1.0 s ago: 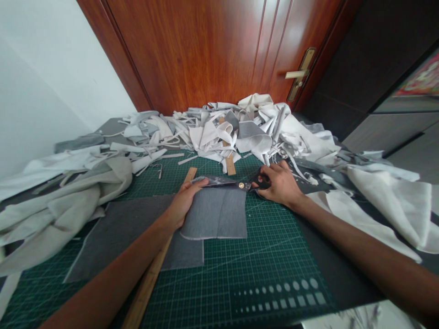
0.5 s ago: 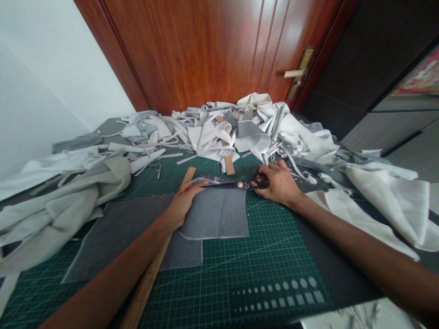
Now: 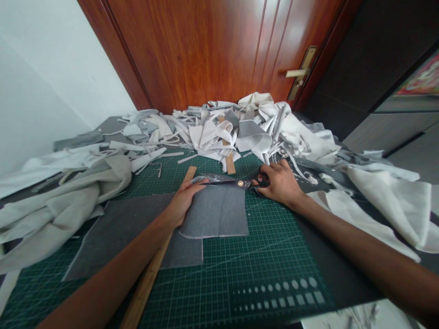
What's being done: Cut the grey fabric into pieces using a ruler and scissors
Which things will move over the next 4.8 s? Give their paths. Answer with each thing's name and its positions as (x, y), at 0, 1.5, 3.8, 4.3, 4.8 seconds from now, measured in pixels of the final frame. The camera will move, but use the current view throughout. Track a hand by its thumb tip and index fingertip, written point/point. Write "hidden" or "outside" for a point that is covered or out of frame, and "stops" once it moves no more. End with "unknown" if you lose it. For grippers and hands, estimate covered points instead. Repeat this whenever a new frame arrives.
black tailor's scissors: (241, 183) (240, 179) (241, 184) (251, 176) (295, 144)
right hand: (254, 181)/(261, 179) (255, 184)/(261, 184) (257, 181)/(260, 178) (255, 182)/(263, 180) (271, 161)/(267, 168)

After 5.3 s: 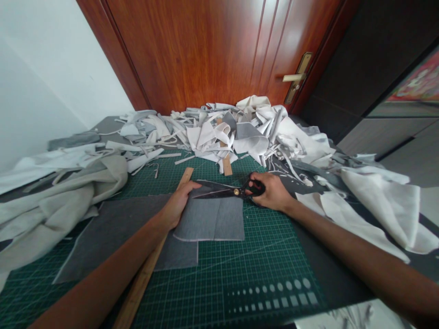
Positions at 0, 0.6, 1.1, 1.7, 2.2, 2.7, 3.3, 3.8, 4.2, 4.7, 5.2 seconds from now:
black tailor's scissors: (237, 192) (237, 187) (240, 183) (240, 184) (239, 183) (239, 186) stops
left hand: (202, 185)/(205, 188) (201, 183)/(204, 187) (200, 181)/(204, 187) (198, 181)/(202, 186) (199, 181)/(201, 185) (199, 182)/(201, 186) (197, 182)/(200, 187) (197, 182)/(200, 185) (208, 188)/(207, 188) (213, 191)/(217, 187) (212, 190)/(214, 189)
right hand: (247, 192)/(254, 189) (249, 187)/(256, 185) (255, 182)/(257, 178) (254, 181)/(258, 179) (253, 181)/(258, 178) (250, 183)/(258, 182) (251, 184)/(259, 185) (251, 185)/(260, 186) (251, 187)/(258, 183) stops

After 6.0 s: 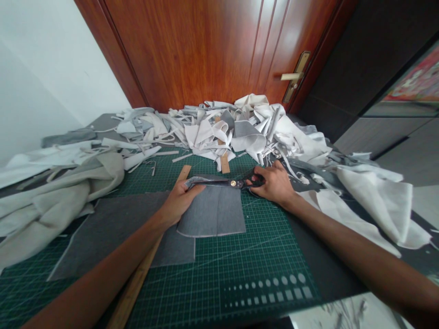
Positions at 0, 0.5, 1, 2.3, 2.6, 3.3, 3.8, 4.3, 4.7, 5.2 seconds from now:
small grey fabric piece: (213, 208) (214, 208) (215, 206) (216, 212) (216, 212) (216, 212) (219, 217) (220, 220) stops
left hand: (209, 186)/(206, 188) (210, 184)/(208, 189) (209, 183)/(207, 190) (211, 190)/(208, 192) (211, 189)/(210, 191) (210, 185)/(213, 187) (213, 193)/(214, 188) (215, 194)/(216, 190) (215, 194)/(216, 189) (213, 193)/(208, 205)

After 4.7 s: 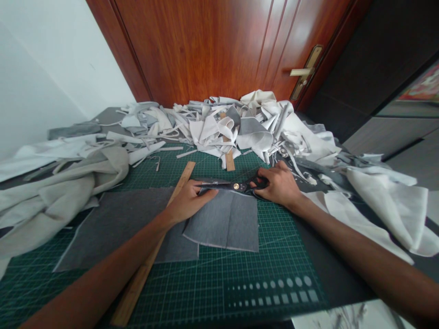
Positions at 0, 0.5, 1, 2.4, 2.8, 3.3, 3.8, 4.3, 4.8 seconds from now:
black tailor's scissors: (236, 186) (236, 186) (242, 176) (239, 183) (241, 183) (243, 180) (244, 176) (244, 183) (241, 184)
left hand: (219, 191)/(221, 187) (218, 190)/(212, 202) (214, 182)/(212, 191) (218, 188)/(222, 183) (218, 191)/(221, 185) (218, 189)/(222, 186) (219, 189)/(224, 193) (216, 187)/(220, 190) (218, 188)/(223, 187)
right hand: (252, 182)/(261, 184) (254, 181)/(260, 184) (255, 180)/(262, 182) (257, 182)/(259, 177) (259, 180)/(260, 175) (260, 177)/(262, 172) (260, 175)/(264, 171) (259, 181)/(261, 178) (258, 181)/(260, 178)

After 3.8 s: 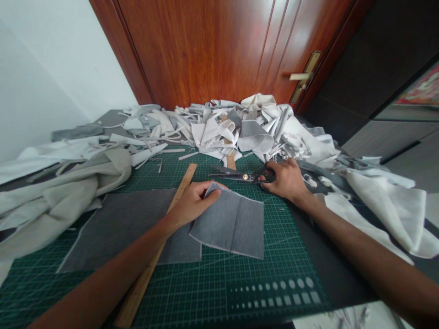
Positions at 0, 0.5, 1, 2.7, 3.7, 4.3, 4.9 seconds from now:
black tailor's scissors: (246, 177) (246, 185) (243, 186) (240, 185) stops
small grey fabric piece: (230, 220) (230, 221) (230, 222) (230, 221) (224, 212) (225, 208) (225, 207)
left hand: (222, 191)/(227, 194) (219, 189)/(223, 192) (220, 189)/(226, 188) (220, 189)/(212, 203) (208, 176)/(211, 185) (205, 176)/(207, 184) (205, 177)/(204, 186)
right hand: (262, 177)/(266, 173) (260, 182)/(263, 179) (259, 183)/(262, 180) (255, 184)/(262, 184) (259, 180)/(261, 176) (260, 178)/(264, 174) (256, 181)/(261, 179)

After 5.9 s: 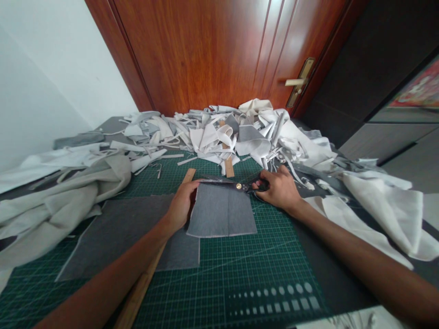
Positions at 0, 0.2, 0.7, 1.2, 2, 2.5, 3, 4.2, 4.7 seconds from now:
small grey fabric piece: (222, 209) (222, 209) (222, 210) (223, 210) (226, 214) (226, 215) stops
left hand: (203, 184)/(209, 187) (202, 184)/(208, 189) (208, 186)/(210, 193) (208, 186)/(208, 197) (213, 189)/(220, 190) (213, 192)/(222, 192) (214, 194)/(224, 192) (215, 194)/(223, 195) (215, 193)/(220, 197)

